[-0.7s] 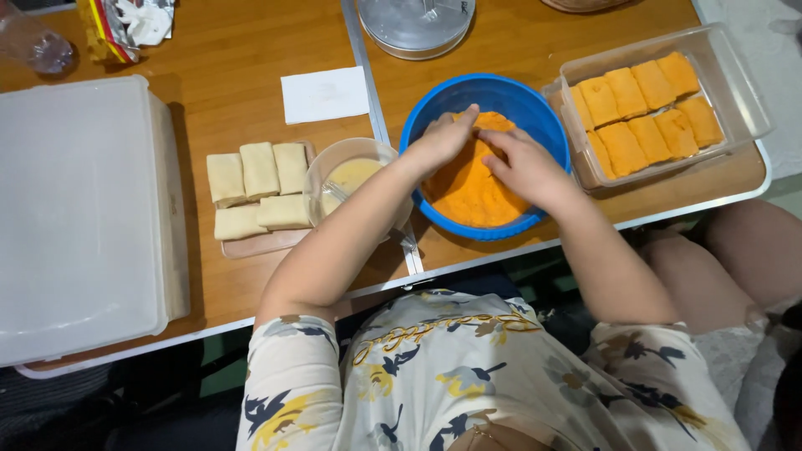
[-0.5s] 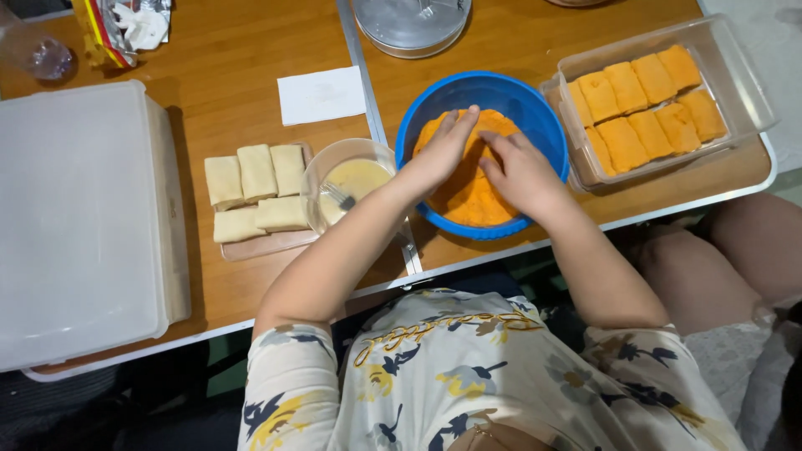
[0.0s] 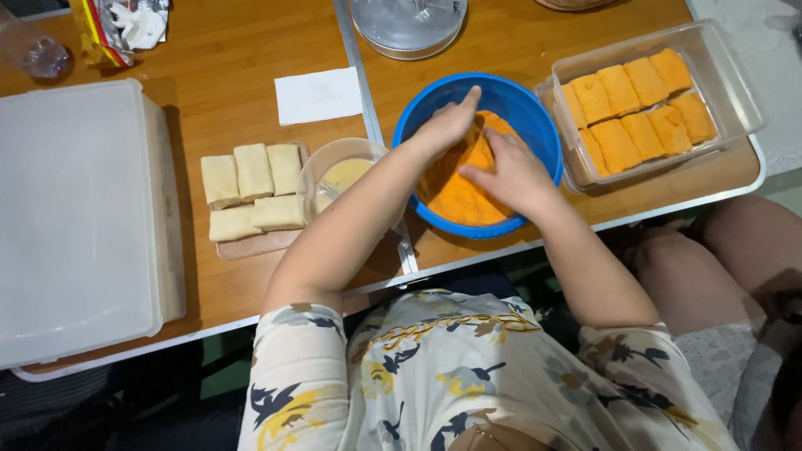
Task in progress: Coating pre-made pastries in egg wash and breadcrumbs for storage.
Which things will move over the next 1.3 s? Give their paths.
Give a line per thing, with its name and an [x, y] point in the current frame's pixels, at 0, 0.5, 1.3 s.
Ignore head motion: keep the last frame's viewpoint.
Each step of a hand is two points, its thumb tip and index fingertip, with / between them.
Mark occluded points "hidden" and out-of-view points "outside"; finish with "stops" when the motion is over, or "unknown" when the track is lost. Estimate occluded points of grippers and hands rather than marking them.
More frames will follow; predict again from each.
left hand: [476, 88]/[460, 109] [480, 105]/[466, 105] [476, 108]/[452, 128]

